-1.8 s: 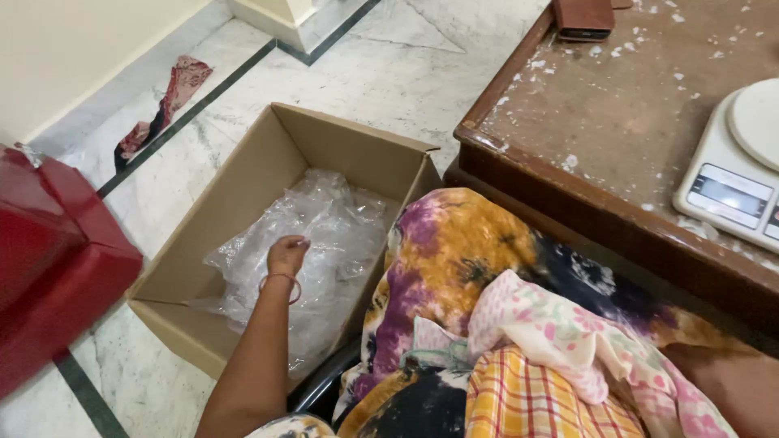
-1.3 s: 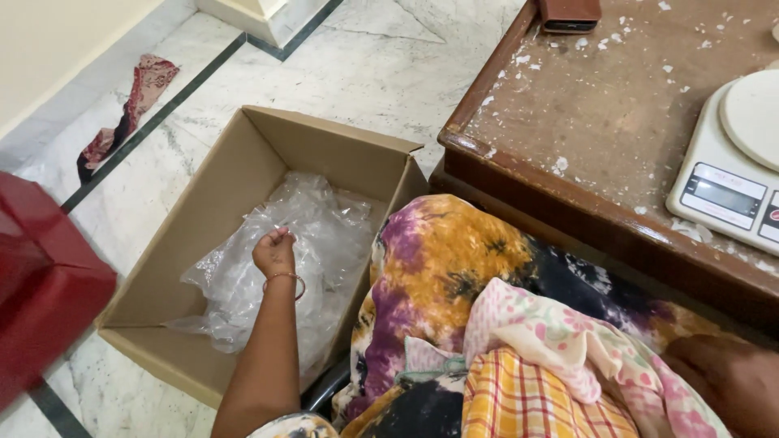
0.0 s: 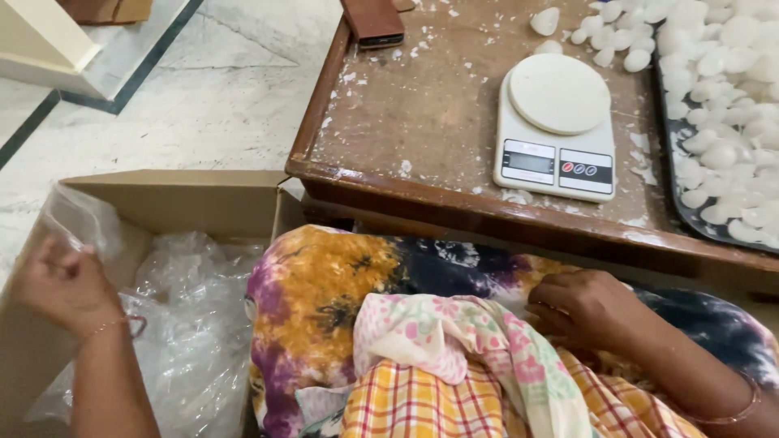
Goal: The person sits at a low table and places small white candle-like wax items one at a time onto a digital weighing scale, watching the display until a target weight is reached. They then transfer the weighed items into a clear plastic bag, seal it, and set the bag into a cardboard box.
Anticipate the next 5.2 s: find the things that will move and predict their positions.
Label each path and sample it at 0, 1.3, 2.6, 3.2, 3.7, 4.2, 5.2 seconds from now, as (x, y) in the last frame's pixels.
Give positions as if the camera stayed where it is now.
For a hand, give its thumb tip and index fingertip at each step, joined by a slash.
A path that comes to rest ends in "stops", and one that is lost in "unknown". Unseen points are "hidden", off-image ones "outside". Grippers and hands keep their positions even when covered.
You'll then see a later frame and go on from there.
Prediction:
clear plastic zip bag: (83, 221) (465, 86) (444, 90) stops
left hand: (76, 248)/(61, 235) (439, 83)/(455, 80) (434, 96)/(445, 84) (435, 96)/(444, 83) (431, 102)/(442, 89) stops
right hand: (536, 320)/(535, 303) (527, 135)/(524, 123) (698, 116)/(724, 98) (725, 93)/(756, 78) (563, 87)/(569, 57) (545, 85)/(538, 79) (659, 63)/(640, 53)

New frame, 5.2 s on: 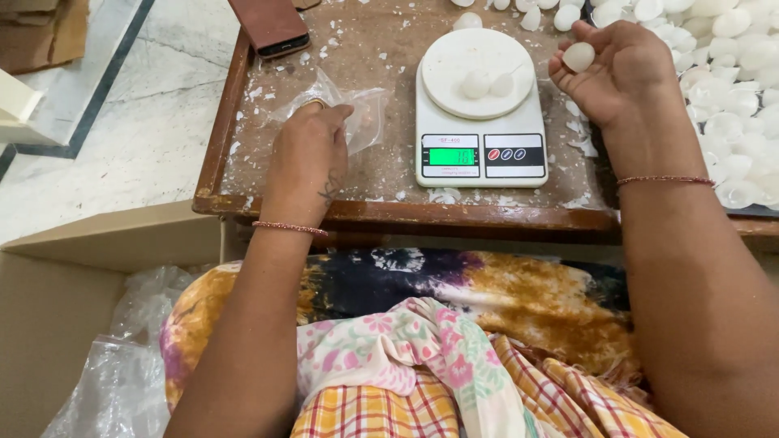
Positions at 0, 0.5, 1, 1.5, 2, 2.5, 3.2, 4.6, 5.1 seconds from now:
cream round wax piece: (578, 56) (512, 58) (483, 67) stops
large translucent wax petal: hidden hidden hidden hidden (614, 18) (508, 55) (503, 66) stops
right hand: (599, 31)/(577, 21) (517, 71)/(516, 30) (567, 42)/(554, 11) (679, 98)/(664, 76) (644, 27)/(648, 17) (526, 51)/(529, 46) (706, 59)/(723, 43) (494, 26)/(498, 7) (497, 6)/(515, 2)

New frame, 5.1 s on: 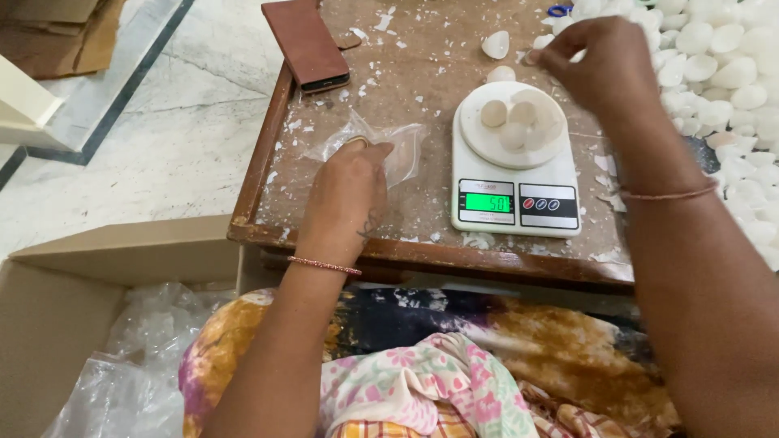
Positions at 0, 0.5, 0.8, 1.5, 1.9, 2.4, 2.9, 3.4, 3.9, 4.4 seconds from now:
clear plastic zip bag: (382, 144) (373, 146) (376, 148) (372, 149) (375, 149) (375, 146) (371, 148) (368, 147) stops
oval white wax piece with wick: (500, 75) (500, 75) (500, 75) (500, 75) (487, 95) (482, 89) stops
white cup-shaped wax piece: (495, 45) (487, 46) (502, 54) hidden hidden (499, 61) (498, 120) (469, 131) stops
right hand: (533, 61)/(549, 59) (487, 50)/(503, 32) (510, 65)/(520, 47) (492, 66)/(518, 63) (490, 78)/(494, 69) (502, 63)/(510, 52) (509, 135)/(517, 105) (470, 136)/(481, 111) (476, 142)/(466, 124) (594, 63)/(605, 54)

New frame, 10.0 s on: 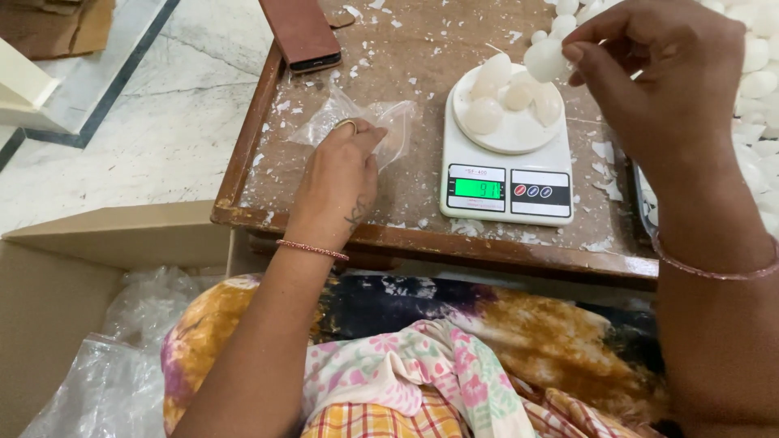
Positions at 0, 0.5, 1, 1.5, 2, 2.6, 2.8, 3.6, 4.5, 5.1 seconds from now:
clear plastic zip bag: (365, 125) (369, 130) (404, 145) (408, 141) (400, 131) (439, 153) (427, 153) stops
small round white wax piece: (547, 60) (601, 27) (416, 166) (395, 158) hidden hidden hidden hidden hidden hidden
large translucent wax petal: (544, 101) (544, 101) (544, 101) (541, 99) (535, 42) hidden hidden hidden hidden hidden
left hand: (369, 157)/(382, 129) (371, 163)/(381, 126) (386, 170)/(399, 117) (377, 160)/(391, 112) (378, 162)/(381, 103) (411, 176)/(438, 123) (402, 168)/(426, 112) (391, 182)/(417, 108) stops
right hand: (580, 43)/(579, 52) (612, 24)/(599, 42) (418, 162)/(429, 153) (534, 121)/(559, 78) (551, 73)/(572, 48) (427, 191)/(434, 179) (455, 142)/(452, 135) (422, 172)/(434, 153) (475, 137)/(493, 103) (458, 143)/(489, 119)

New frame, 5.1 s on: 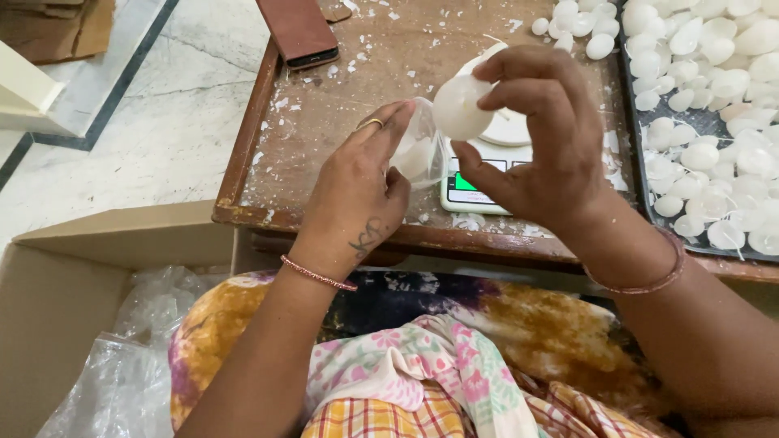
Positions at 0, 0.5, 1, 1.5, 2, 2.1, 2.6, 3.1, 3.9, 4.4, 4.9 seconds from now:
clear plastic zip bag: (417, 146) (422, 137) (426, 150) (424, 152) (421, 152) (420, 148) (420, 149) (412, 145) (377, 150) (384, 169) (405, 174)
small cream wax cup: (480, 82) (480, 82) (480, 82) (480, 82) (487, 85) (474, 103) hidden hidden hidden hidden hidden
left hand: (392, 176)/(411, 101) (399, 178)/(419, 104) (402, 186)/(426, 113) (397, 183)/(418, 111) (394, 180)/(414, 105) (394, 178)/(412, 104) (388, 176)/(409, 100) (381, 176)/(407, 96) (329, 141)/(371, 68) (329, 113)/(325, 39) (416, 143)/(408, 116)
right hand: (453, 134)/(484, 108) (419, 183)/(425, 161) (442, 167)/(430, 162) (534, 76)/(521, 33) (485, 105)/(485, 83) (467, 125)/(479, 103) (489, 87)/(479, 53) (497, 84)/(493, 49) (441, 140)/(421, 124) (446, 133)/(444, 124) (454, 118)/(454, 90)

